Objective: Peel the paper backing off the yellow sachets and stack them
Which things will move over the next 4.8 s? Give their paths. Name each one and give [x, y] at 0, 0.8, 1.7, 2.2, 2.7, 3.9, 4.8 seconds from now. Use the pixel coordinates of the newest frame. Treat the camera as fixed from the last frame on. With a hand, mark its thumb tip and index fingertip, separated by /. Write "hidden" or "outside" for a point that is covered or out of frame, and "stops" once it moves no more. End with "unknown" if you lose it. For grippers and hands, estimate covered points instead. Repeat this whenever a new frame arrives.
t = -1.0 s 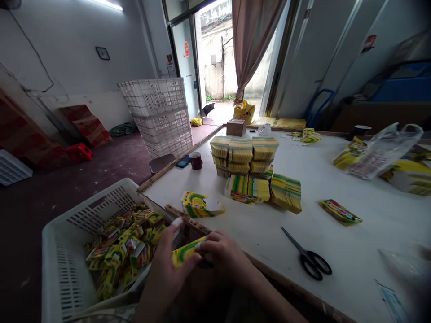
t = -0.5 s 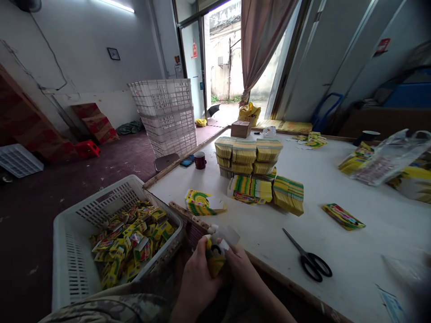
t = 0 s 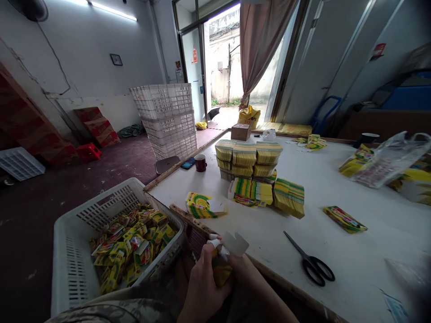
yellow printed carton: [222, 262] [207, 262] [206, 258] [209, 260] hidden hidden hidden
yellow printed carton: [203, 205] [203, 205] [203, 205] [203, 205] [199, 204] [183, 252] [192, 241]
left hand: [227, 274]/[218, 244] [210, 270]/[205, 244] [209, 268]/[200, 239] [210, 268]/[201, 238] [165, 238]/[145, 231] [159, 253]/[179, 242] [184, 244]/[186, 238]
right hand: [219, 243]/[211, 233] [215, 269]/[201, 243] [212, 271]/[204, 248] [209, 266]/[205, 254] [207, 209]/[206, 201] [188, 271]/[193, 255] [200, 247]/[200, 245]

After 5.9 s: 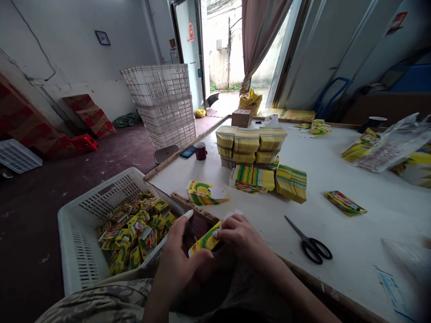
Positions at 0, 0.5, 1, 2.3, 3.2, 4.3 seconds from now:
yellow printed carton: [207, 241] [226, 245] [217, 247] [206, 232] [205, 233] [211, 232]
left hand: [204, 250]/[189, 216] [231, 257]/[218, 223] [228, 258]/[214, 228] [201, 234]/[186, 220] [196, 229]/[190, 222] [206, 231]/[200, 224]
right hand: [221, 238]/[211, 240] [223, 229]/[216, 219] [225, 251]/[208, 234] [216, 242]/[212, 231] [213, 243]/[213, 233] [218, 220]/[220, 209]

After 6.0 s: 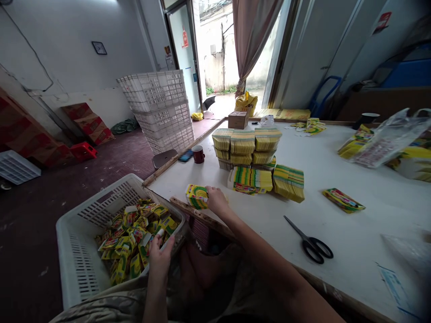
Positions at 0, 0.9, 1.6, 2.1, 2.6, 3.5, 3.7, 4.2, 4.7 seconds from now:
yellow printed carton: [198, 196] [206, 199] [210, 199] [178, 241] [180, 243] [190, 239] [192, 239] [205, 244] [213, 247]
left hand: [171, 234]/[162, 232] [184, 234]/[180, 230] [191, 235]/[186, 230] [166, 243]/[180, 225] [161, 245]/[183, 230] [178, 237]/[178, 236] [172, 237]/[170, 231] [213, 255]/[201, 228] [218, 258]/[210, 231]
right hand: [204, 196]/[205, 191] [213, 211]/[206, 192] [217, 204]/[216, 196] [198, 246]/[194, 225] [189, 263]/[189, 246] [201, 245]/[199, 246] [213, 241]/[201, 240] [212, 236]/[212, 216] [211, 241]/[203, 228]

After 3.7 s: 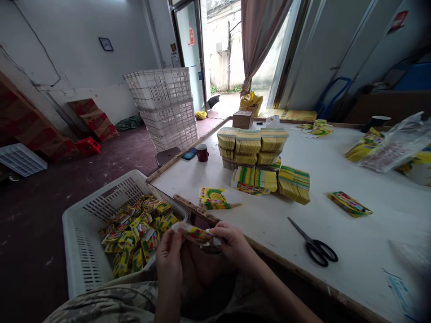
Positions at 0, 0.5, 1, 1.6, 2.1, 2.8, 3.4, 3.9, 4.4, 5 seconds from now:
yellow printed carton: [195, 235] [208, 241] [216, 244] [207, 246] [207, 245] hidden hidden hidden hidden hidden
yellow printed carton: [215, 198] [215, 198] [215, 198] [215, 198] [215, 198] [212, 198] [176, 242] [189, 234] [193, 228] [191, 235]
left hand: [175, 232]/[174, 227] [215, 252]/[204, 225] [220, 255]/[213, 229] [213, 255]/[203, 228] [209, 251]/[199, 225] [193, 232]/[182, 223] [160, 241]/[174, 226] [171, 235]/[185, 226] [187, 231]/[188, 225] [184, 231]/[183, 229]
right hand: [215, 238]/[204, 237] [216, 233]/[215, 214] [214, 238]/[206, 225] [221, 254]/[205, 255] [210, 259]/[204, 229] [225, 203]/[220, 191] [195, 254]/[192, 231] [191, 253]/[192, 235] [203, 234]/[200, 230] [202, 241]/[197, 239]

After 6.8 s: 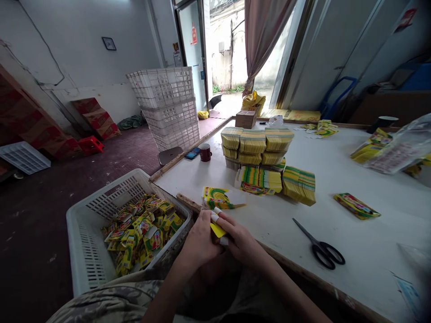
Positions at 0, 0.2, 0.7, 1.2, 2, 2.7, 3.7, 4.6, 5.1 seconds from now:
yellow printed carton: [218, 230] [214, 230] [205, 240] [209, 240] [204, 224] [205, 228] hidden hidden hidden
yellow printed carton: [218, 197] [218, 197] [218, 197] [218, 197] [218, 197] [218, 197] [218, 197] [188, 224] [209, 229]
left hand: [221, 240]/[217, 218] [215, 244]/[215, 211] [205, 253]/[204, 222] [206, 252]/[204, 221] [201, 233]/[190, 213] [199, 227]/[197, 219] [180, 223]/[173, 213] [173, 219]/[191, 213] [198, 226]/[201, 220]
right hand: [225, 236]/[210, 217] [222, 235]/[208, 227] [216, 246]/[206, 244] [217, 252]/[208, 245] [212, 233]/[213, 222] [212, 237]/[214, 212] [234, 204]/[227, 197] [200, 247]/[202, 223] [216, 234]/[213, 225]

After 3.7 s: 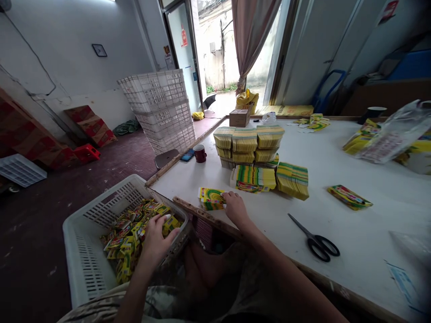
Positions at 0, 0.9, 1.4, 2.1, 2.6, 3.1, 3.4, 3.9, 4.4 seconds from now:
yellow printed carton: [213, 198] [181, 228] [202, 232] [199, 236] [207, 245] [217, 247] [213, 249] [210, 254] [206, 243]
left hand: [175, 227]/[168, 217] [165, 224]/[185, 217] [192, 230]/[195, 223] [182, 232]/[180, 227] [216, 253]/[203, 227] [222, 257]/[210, 229] [221, 253]/[208, 228] [222, 259]/[209, 233] [209, 250]/[203, 234]
right hand: [229, 204]/[222, 197] [194, 251]/[195, 226] [208, 236]/[206, 227] [219, 239]/[206, 237] [217, 237]/[217, 210] [214, 240]/[207, 223] [216, 247]/[199, 230] [216, 256]/[194, 235] [218, 246]/[205, 221]

